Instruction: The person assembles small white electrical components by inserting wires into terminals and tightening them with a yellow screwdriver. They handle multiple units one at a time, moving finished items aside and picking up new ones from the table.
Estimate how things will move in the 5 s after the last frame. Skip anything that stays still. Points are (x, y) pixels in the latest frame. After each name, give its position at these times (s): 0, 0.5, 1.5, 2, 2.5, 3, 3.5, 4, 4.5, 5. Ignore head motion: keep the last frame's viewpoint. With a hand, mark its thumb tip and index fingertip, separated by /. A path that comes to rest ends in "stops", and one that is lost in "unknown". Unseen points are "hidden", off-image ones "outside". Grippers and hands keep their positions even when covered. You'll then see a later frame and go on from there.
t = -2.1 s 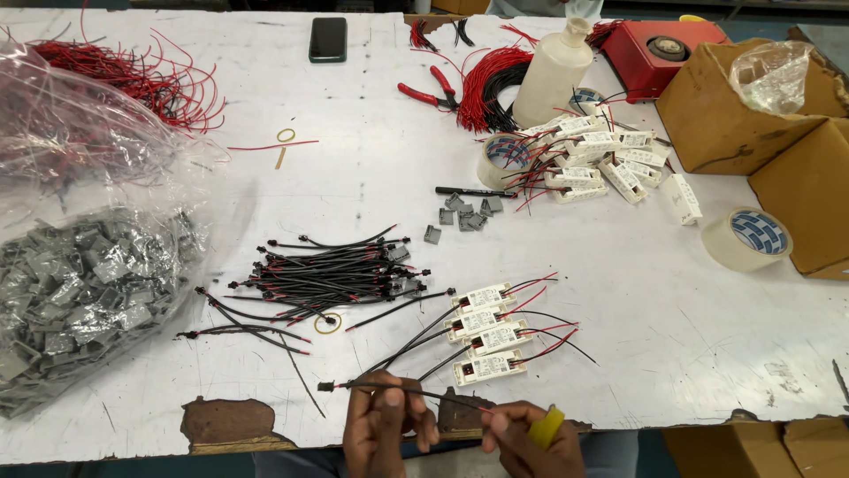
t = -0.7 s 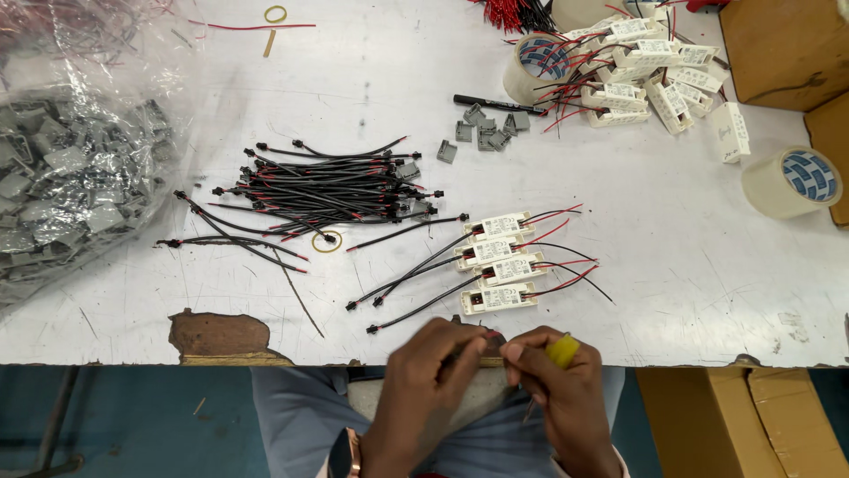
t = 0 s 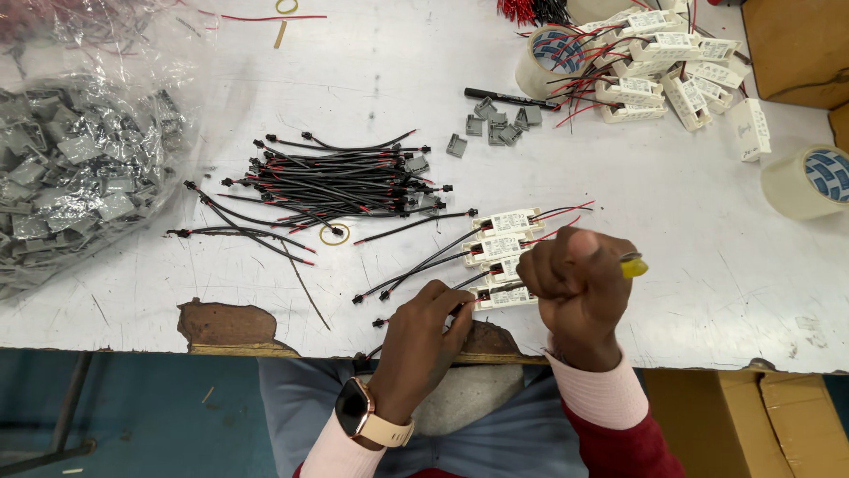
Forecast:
yellow screwdriver: (624, 268) (590, 266) (583, 259) (580, 254) (565, 268) (560, 270) (580, 259) (646, 284) stops
white LED driver module: (504, 296) (501, 295) (498, 291) (495, 289) (491, 308) (490, 301) (500, 299) (514, 293) (514, 309) (528, 315)
white LED driver module: (504, 271) (504, 271) (504, 271) (504, 271) hidden hidden hidden (526, 264) (525, 283) (541, 288)
white LED driver module: (497, 247) (497, 247) (497, 247) (497, 247) (497, 247) (497, 247) (497, 247) (503, 245) (508, 259) (520, 266)
white LED driver module: (508, 222) (508, 222) (508, 222) (508, 222) (508, 222) (508, 222) (508, 222) (514, 223) (522, 241) (536, 248)
black connector cable: (378, 351) (375, 342) (375, 315) (371, 306) (375, 321) (378, 335) (381, 347) (402, 314) stops
left hand: (469, 309)/(470, 299) (470, 305)/(469, 299) (469, 303)/(465, 297) (468, 303)/(463, 297) (472, 327)/(468, 316) (475, 316)/(470, 311) (474, 306)/(469, 305) (524, 332)/(517, 240) (524, 345)/(518, 240) (545, 352)/(537, 244)
right hand: (607, 242)/(585, 287) (670, 263)/(590, 291) (657, 245)/(584, 281) (641, 241)/(578, 281) (541, 257)/(532, 291) (546, 265)/(536, 291) (581, 246)/(551, 281) (615, 271)/(639, 294) (625, 276)/(648, 278) (624, 274)/(647, 276)

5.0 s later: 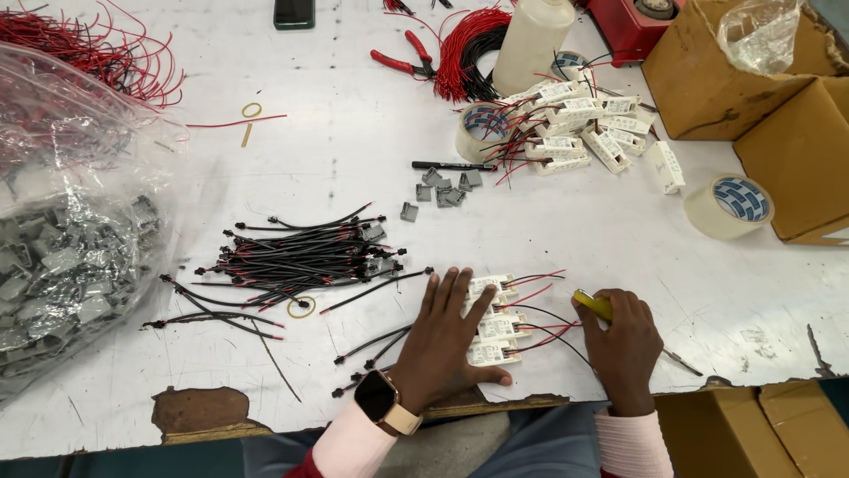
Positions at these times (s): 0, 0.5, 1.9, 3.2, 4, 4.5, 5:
white LED driver module: (492, 353) (489, 340) (450, 330) stops
white LED driver module: (500, 325) (496, 315) (461, 304) stops
white LED driver module: (478, 307) (476, 295) (441, 286) stops
white LED driver module: (491, 288) (487, 276) (450, 264) stops
bundle of black connector cables: (302, 259) (302, 259) (299, 249) (278, 250) (283, 249) stops
left hand: (512, 387)/(488, 284) (508, 370)/(485, 275) (328, 278)/(326, 277) (385, 224)/(381, 226) (362, 264)/(363, 261) (374, 263)/(372, 254) (389, 256)/(376, 253)

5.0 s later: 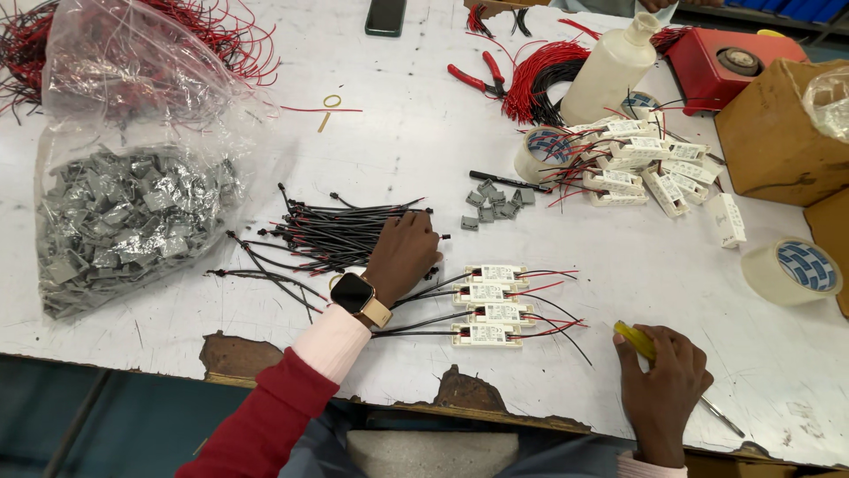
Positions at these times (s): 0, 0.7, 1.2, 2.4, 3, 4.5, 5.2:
white LED driver module: (486, 335) (486, 335) (486, 335) (486, 335) (486, 335) (495, 344) (515, 294)
white LED driver module: (484, 292) (484, 292) (484, 292) (484, 292) (484, 292) (498, 297) (514, 257)
white LED driver module: (496, 274) (496, 274) (496, 274) (496, 274) (496, 274) (520, 277) (525, 241)
black connector cable: hidden (368, 274) (368, 274) (368, 274) (368, 274) (351, 290) (332, 310)
bundle of black connector cables: (345, 232) (350, 234) (342, 237) (336, 215) (344, 218) (334, 229) (334, 229)
left hand: (438, 257)/(427, 252) (478, 219)/(472, 208) (454, 258)/(442, 212) (295, 281)/(293, 281) (325, 250)/(325, 239) (313, 323)/(313, 315) (294, 321)/(296, 316)
right hand: (617, 339)/(637, 332) (617, 340)/(636, 333) (619, 340)/(638, 333) (632, 337)/(652, 334) (626, 338)/(644, 330) (488, 363)/(482, 306) (605, 208)/(612, 177)

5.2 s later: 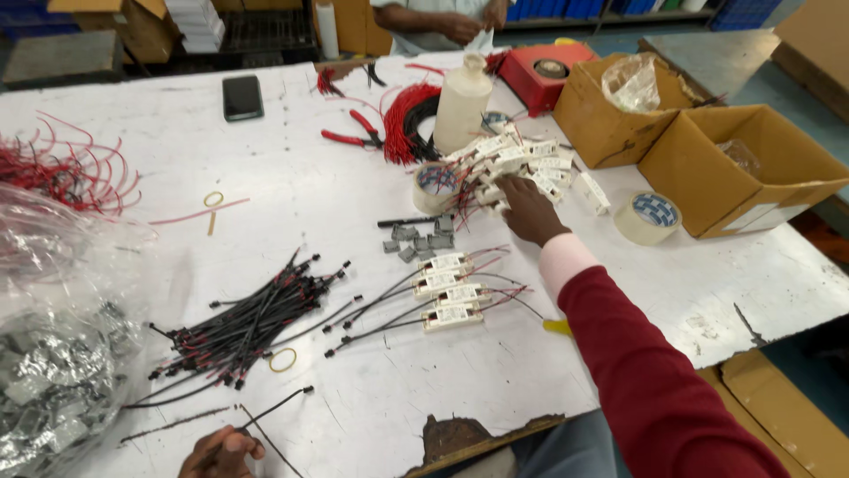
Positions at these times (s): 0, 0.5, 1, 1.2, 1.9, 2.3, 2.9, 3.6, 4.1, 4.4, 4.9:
yellow screwdriver: (557, 327) (557, 327) (557, 327) (557, 327) (557, 327) (557, 327) (557, 327) (588, 317) (528, 308) (487, 328) (481, 322)
white LED driver module: hidden (515, 215) (481, 394) (488, 367) (441, 394) (423, 392) (417, 395) (430, 386) stops
white LED driver module: hidden (525, 207) (502, 355) (448, 353) (441, 349) stops
black connector cable: (272, 408) (209, 423) (245, 413) (260, 408) (376, 398) (381, 408) (383, 400) (374, 420) (375, 418) stops
left hand: (231, 433)/(232, 426) (198, 426)/(232, 436) (242, 418)/(265, 402) (257, 410)/(272, 389) (390, 392)/(388, 390) (401, 398)/(401, 398) (395, 394)/(395, 391) (392, 403)/(390, 402) stops
right hand: (500, 211)/(496, 182) (518, 226)/(527, 205) (482, 363)/(516, 328) (471, 343)/(503, 315) (456, 407)/(463, 359) (438, 385)/(439, 370) (426, 382)/(421, 391) (584, 322)/(591, 307) (541, 278)/(525, 333) (504, 302)/(494, 351) (490, 286)/(488, 343)

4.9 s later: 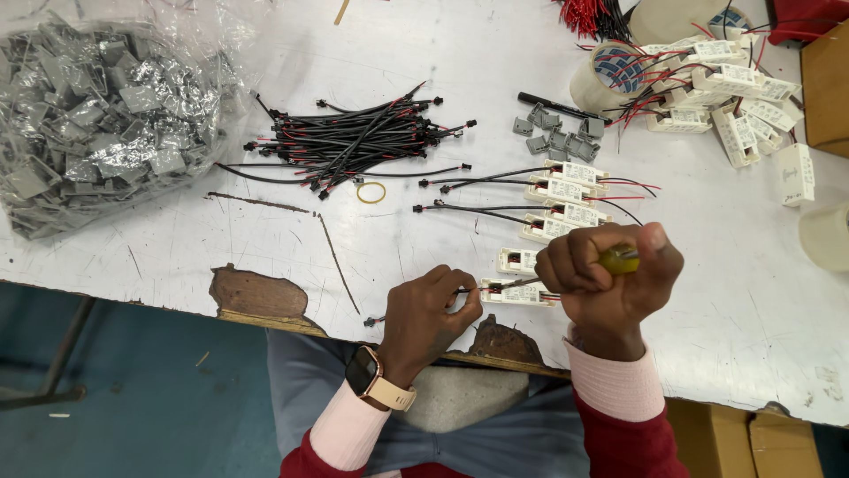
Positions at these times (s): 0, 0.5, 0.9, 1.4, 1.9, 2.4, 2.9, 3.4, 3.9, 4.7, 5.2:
yellow screwdriver: (618, 260) (608, 248) (606, 242) (612, 255) (546, 342) (658, 201) (604, 228) (555, 327) (559, 344) (603, 368) (636, 362)
white LED driver module: (515, 292) (516, 288) (516, 285) (518, 289) (512, 298) (595, 186) (581, 179) stops
white LED driver module: (521, 262) (521, 262) (521, 262) (521, 262) (521, 262) (521, 262) (521, 262) (535, 282) (534, 296) (547, 300) (547, 300)
black connector cable: (454, 295) (458, 295) (462, 294) (464, 296) (433, 299) (492, 172) stops
black connector cable: (409, 174) (409, 174) (409, 174) (409, 174) (409, 174) (409, 174) (409, 174) (415, 173) (413, 178) (494, 330) (529, 335)
left hand: (475, 293)/(470, 292) (477, 292)/(472, 289) (483, 289)/(480, 285) (483, 288)/(480, 286) (485, 287)/(481, 276) (497, 317)/(505, 297) (495, 311)/(511, 276) (396, 178)/(402, 170) (409, 167)/(409, 167) (470, 346)/(467, 317) (530, 347)/(531, 333)
right hand: (667, 226)/(613, 285) (650, 214)/(603, 276) (650, 216)/(603, 276) (665, 227)/(607, 284) (533, 328)/(531, 287) (614, 213)/(623, 197) (569, 234)/(578, 200) (551, 324)/(532, 282) (525, 324)/(529, 291) (532, 340)/(534, 343) (570, 328)/(555, 330)

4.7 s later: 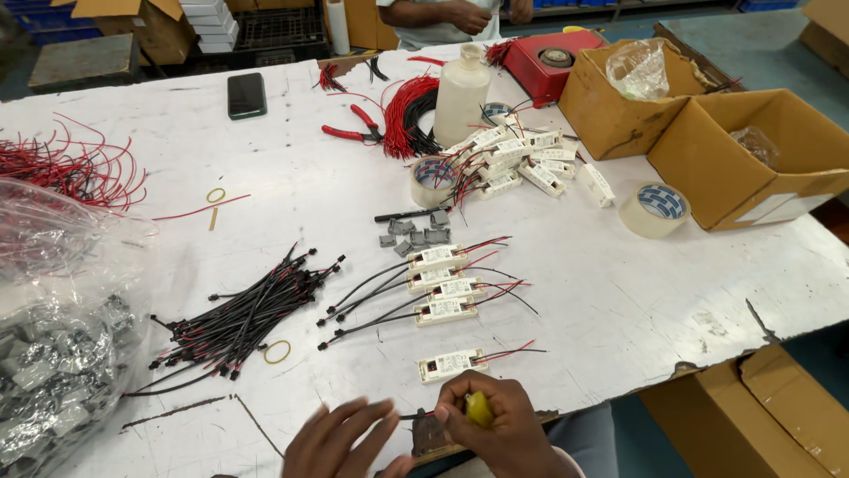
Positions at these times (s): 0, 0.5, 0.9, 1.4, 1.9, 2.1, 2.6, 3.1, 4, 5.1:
yellow screwdriver: (478, 409) (496, 390) (505, 391) (511, 397) (551, 355) (523, 316) (491, 309) (492, 309) (502, 311) (519, 334)
black connector cable: (411, 417) (434, 406) (434, 394) (436, 404) (346, 414) (348, 402) (349, 393) (350, 386) stops
left hand: (396, 443)/(387, 416) (428, 419)/(427, 406) (425, 404)/(422, 392) (433, 410)/(426, 396) (403, 387)/(402, 381) (408, 380)/(407, 375) (413, 380)/(413, 372) (415, 379)/(414, 371) (419, 379)/(414, 377) (413, 378)/(415, 366)
right hand: (440, 410)/(446, 411) (458, 384)/(452, 392) (464, 381)/(456, 386) (469, 382)/(462, 385) (576, 328)/(537, 373) (550, 283)/(518, 339) (477, 277)/(482, 329) (476, 276)/(479, 326) (486, 278)/(488, 330) (473, 321)/(488, 351)

